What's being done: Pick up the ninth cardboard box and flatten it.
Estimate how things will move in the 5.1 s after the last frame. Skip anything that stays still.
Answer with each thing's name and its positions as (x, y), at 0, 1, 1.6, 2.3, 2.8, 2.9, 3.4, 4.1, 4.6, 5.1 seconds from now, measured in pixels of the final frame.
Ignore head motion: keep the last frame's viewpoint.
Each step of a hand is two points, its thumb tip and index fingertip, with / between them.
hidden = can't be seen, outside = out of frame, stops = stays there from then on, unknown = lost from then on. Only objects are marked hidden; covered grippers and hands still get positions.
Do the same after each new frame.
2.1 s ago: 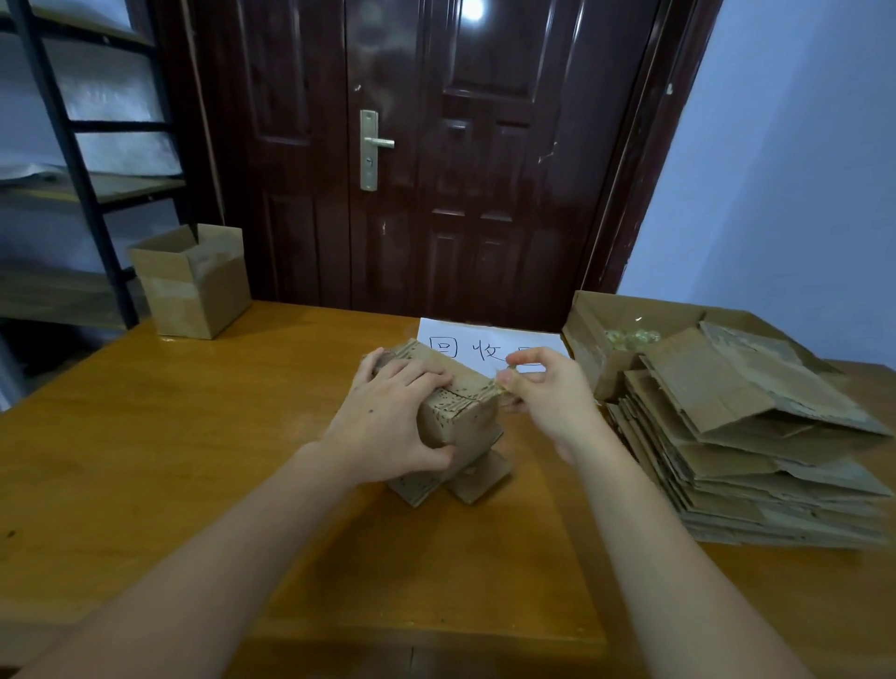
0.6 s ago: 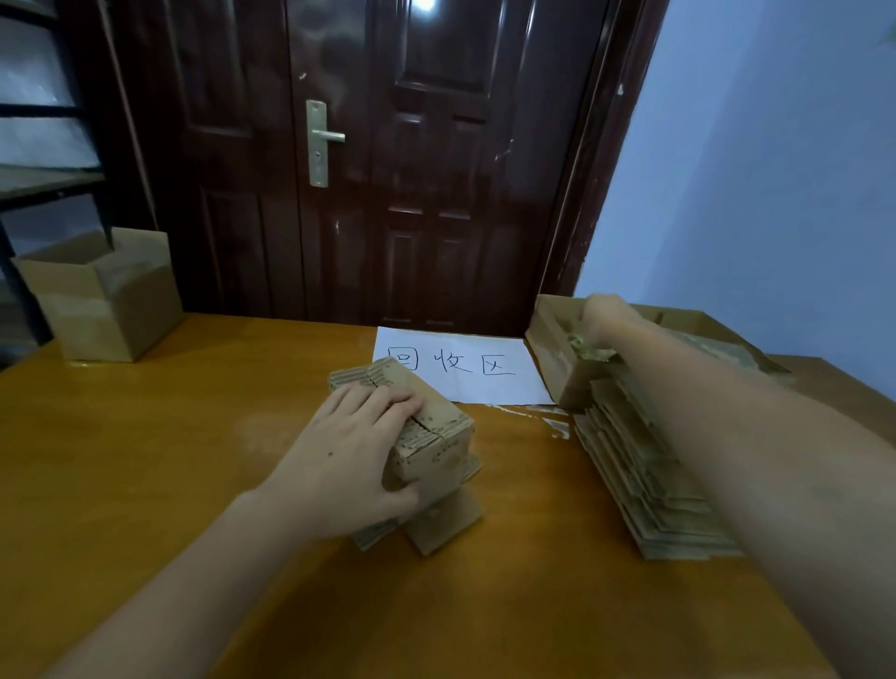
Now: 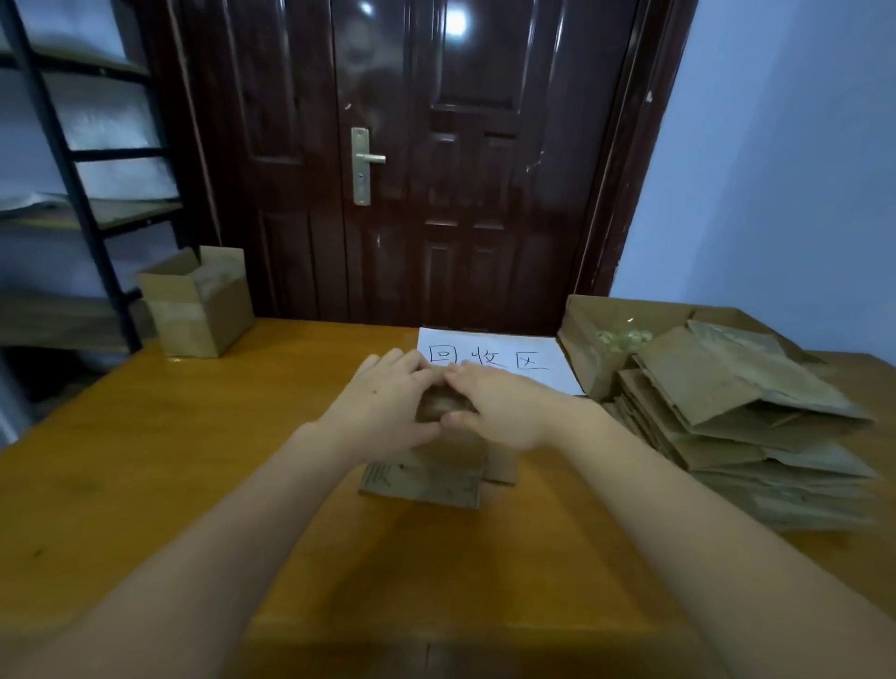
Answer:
small cardboard box with printed text: (440, 445) (433, 424) (429, 421) (428, 413) (434, 412) (435, 412) (437, 401) (448, 415) (454, 403) (461, 455)
left hand: (455, 418)/(453, 374) (424, 440)/(435, 416) (436, 422)/(410, 349) (411, 410)/(404, 380) (410, 406)/(405, 376) (412, 406)/(405, 367) (411, 373)/(362, 331) (429, 385)/(439, 382) (418, 384)/(396, 392) (454, 439)/(427, 403)
right hand: (442, 418)/(439, 376) (463, 440)/(443, 402) (427, 443)/(436, 343) (426, 441)/(426, 392) (457, 446)/(486, 360) (449, 437)/(491, 358) (456, 390)/(504, 353) (479, 395)/(480, 345) (515, 361)/(524, 322) (479, 442)/(485, 414)

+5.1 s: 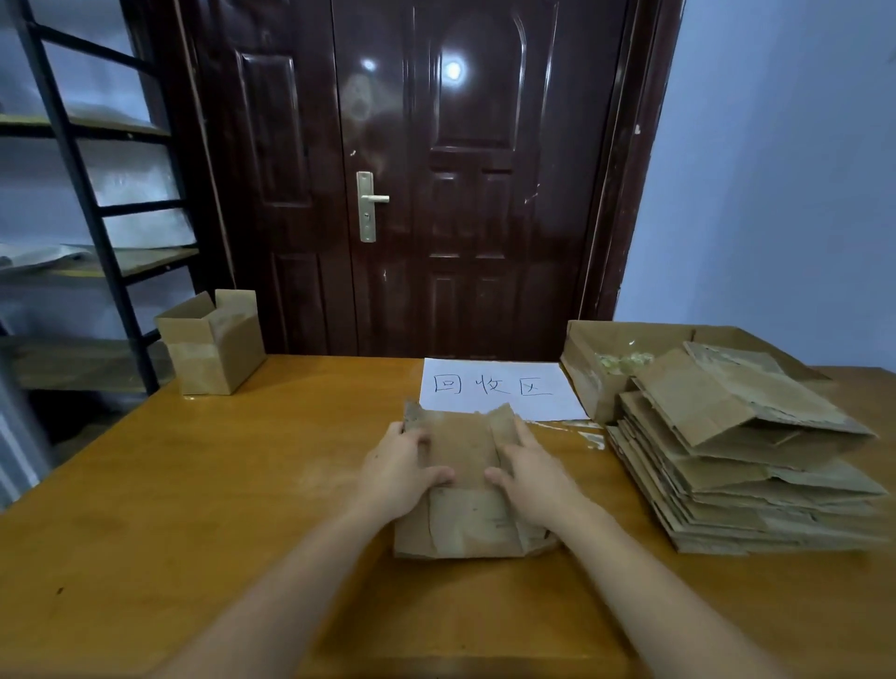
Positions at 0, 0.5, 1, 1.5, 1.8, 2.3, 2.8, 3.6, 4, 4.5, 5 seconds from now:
small cardboard box with printed text: (466, 483) (459, 493) (456, 496) (461, 497) (442, 495) (442, 497) (463, 463) (734, 423) (728, 442) (730, 447) (731, 410)
left hand: (458, 468)/(432, 433) (442, 469)/(427, 450) (442, 471)/(413, 435) (442, 500)/(439, 468) (439, 504)/(413, 452) (423, 515)/(405, 452) (435, 479)/(406, 418) (719, 442)/(660, 406) (714, 456)/(666, 425) (715, 459)/(670, 424) (683, 403)/(652, 374)
right hand: (483, 470)/(489, 441) (478, 470)/(492, 440) (478, 476)/(494, 443) (474, 477)/(519, 500) (458, 508)/(468, 464) (445, 517)/(473, 451) (482, 468)/(518, 419) (758, 434)/(772, 406) (755, 453)/(763, 430) (764, 451)/(769, 428) (746, 382)/(731, 361)

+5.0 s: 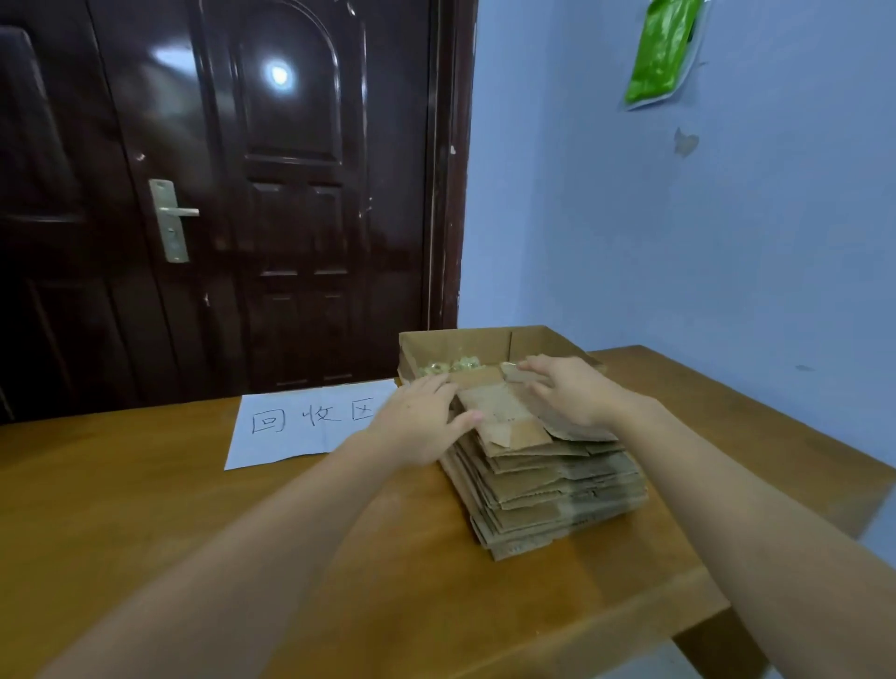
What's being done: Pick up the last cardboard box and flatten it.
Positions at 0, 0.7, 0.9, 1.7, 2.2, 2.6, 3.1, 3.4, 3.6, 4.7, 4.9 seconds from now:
small cardboard box with clear tape: outside outside outside outside (152, 504) (169, 502) (164, 498) (152, 498) (144, 519) (145, 517) (149, 513)
left hand: (479, 409)/(458, 383) outside outside outside (149, 488)/(190, 459) (148, 486)/(176, 466) (166, 530)/(142, 462) (184, 551)/(124, 464) (143, 563)/(132, 481) (78, 530)/outside (89, 593)/(11, 524)
right hand: (528, 381)/(519, 363) outside/(0, 374) outside outside (155, 495)/(135, 467) (179, 508)/(207, 460) (178, 512)/(219, 443) (121, 506)/(199, 471) (120, 533)/(182, 498) (204, 484)/(258, 416) (265, 476)/(292, 451)

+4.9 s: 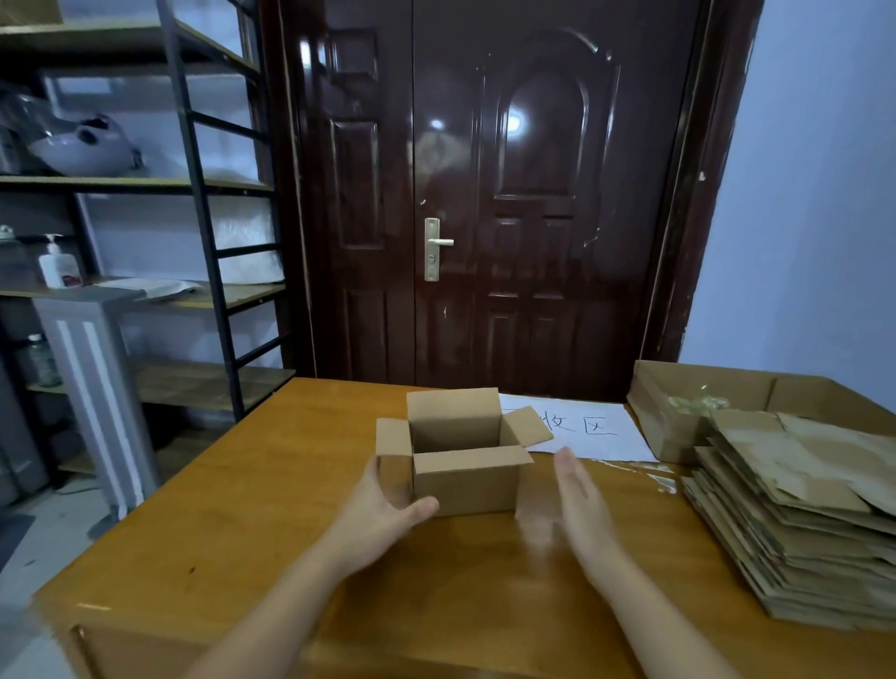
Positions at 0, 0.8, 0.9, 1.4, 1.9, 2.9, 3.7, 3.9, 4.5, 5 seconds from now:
small cardboard box with clear tape: (462, 459) (483, 434) (490, 439) (497, 496) (517, 513) stops
left hand: (445, 498)/(388, 441) (477, 453)/(439, 403) (480, 450)/(442, 401) (457, 487)/(465, 448) (529, 529)/(512, 488) (537, 527)/(532, 480) (551, 539)/(541, 473) (547, 524)/(542, 473) (546, 520)/(544, 474) (543, 515)/(544, 471)
right hand: (553, 454)/(558, 443) (520, 439)/(535, 404) (523, 431)/(537, 395) (532, 434)/(533, 442) (533, 548)/(521, 492) (555, 521)/(547, 463) (544, 521)/(550, 487) (546, 515)/(551, 484) (549, 526)/(550, 486) (555, 528)/(545, 468)

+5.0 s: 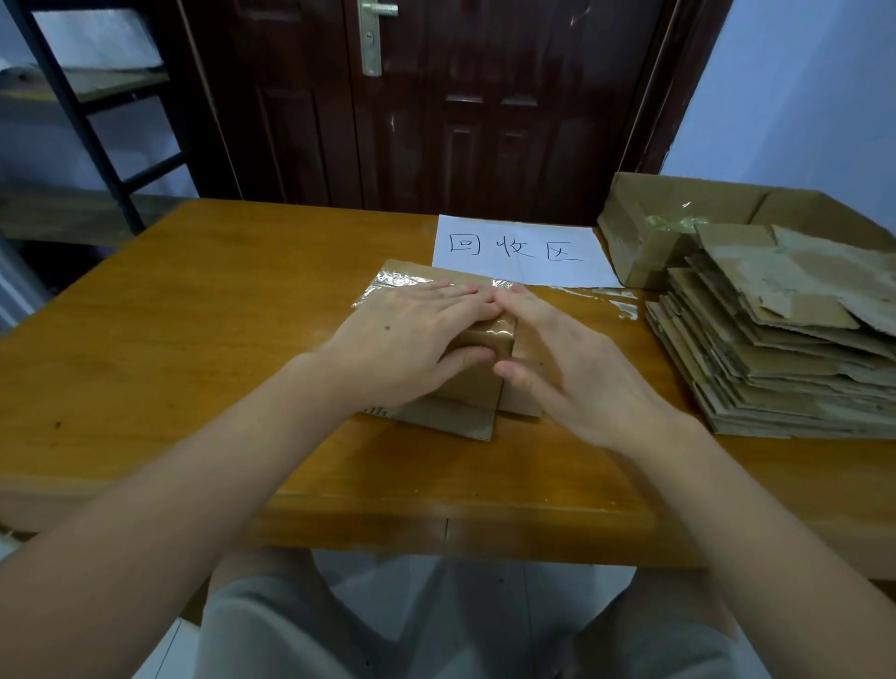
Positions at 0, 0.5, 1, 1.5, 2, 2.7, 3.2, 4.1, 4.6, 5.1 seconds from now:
small cardboard box with clear tape: (449, 346) (451, 346) (448, 346) (446, 346) (447, 323) (449, 322) (449, 323) (438, 324) stops
left hand: (490, 346)/(495, 296) (483, 373)/(491, 296) (482, 368)/(495, 290) (494, 347)/(492, 299) (460, 356)/(465, 293) (480, 322)/(460, 292) (465, 359)/(459, 289) (431, 351)/(438, 266) (458, 356)/(457, 280) (471, 361)/(465, 300)
right hand: (502, 361)/(496, 291) (489, 357)/(482, 325) (499, 337)/(494, 343) (524, 325)/(523, 305) (474, 351)/(483, 294) (498, 311)/(482, 290) (480, 345)/(479, 295) (447, 340)/(462, 302) (452, 310)/(462, 306) (492, 291)/(490, 287)

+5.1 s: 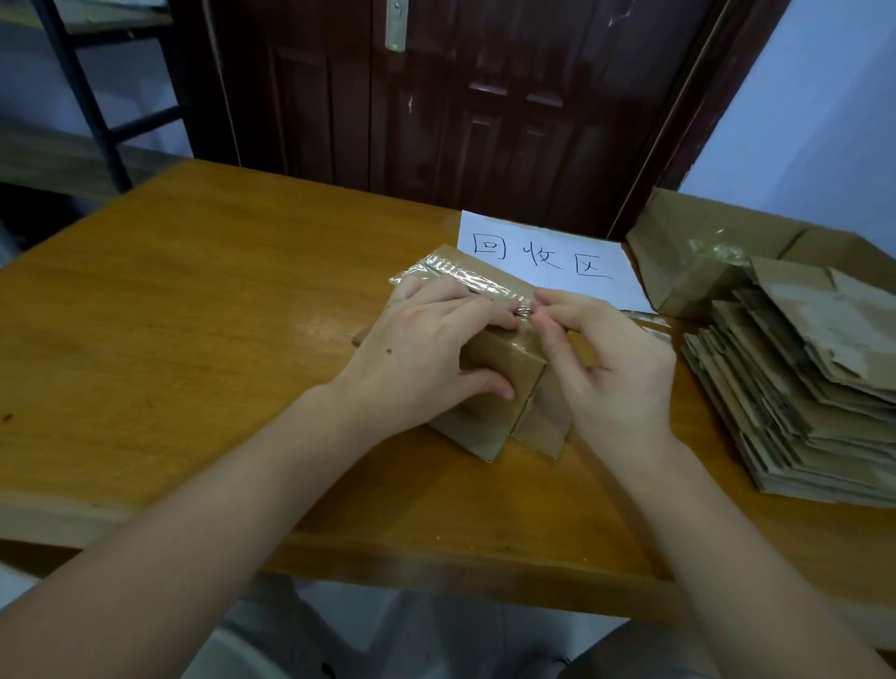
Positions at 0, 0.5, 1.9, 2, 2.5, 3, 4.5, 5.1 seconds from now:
small cardboard box with clear tape: (473, 347) (477, 348) (480, 350) (482, 350) (484, 352) (487, 349) (495, 354) (495, 353)
left hand: (513, 392)/(510, 319) (511, 394)/(507, 326) (501, 395)/(511, 320) (501, 395)/(511, 320) (503, 395)/(515, 319) (504, 401)/(513, 320) (516, 399)/(488, 303) (514, 397)/(488, 303)
right hand: (549, 315)/(545, 309) (539, 346)/(524, 339) (533, 344)/(530, 328) (531, 348)/(531, 328) (521, 372)/(534, 328) (543, 326)/(530, 319) (534, 317)/(532, 328) (501, 355)/(515, 343)

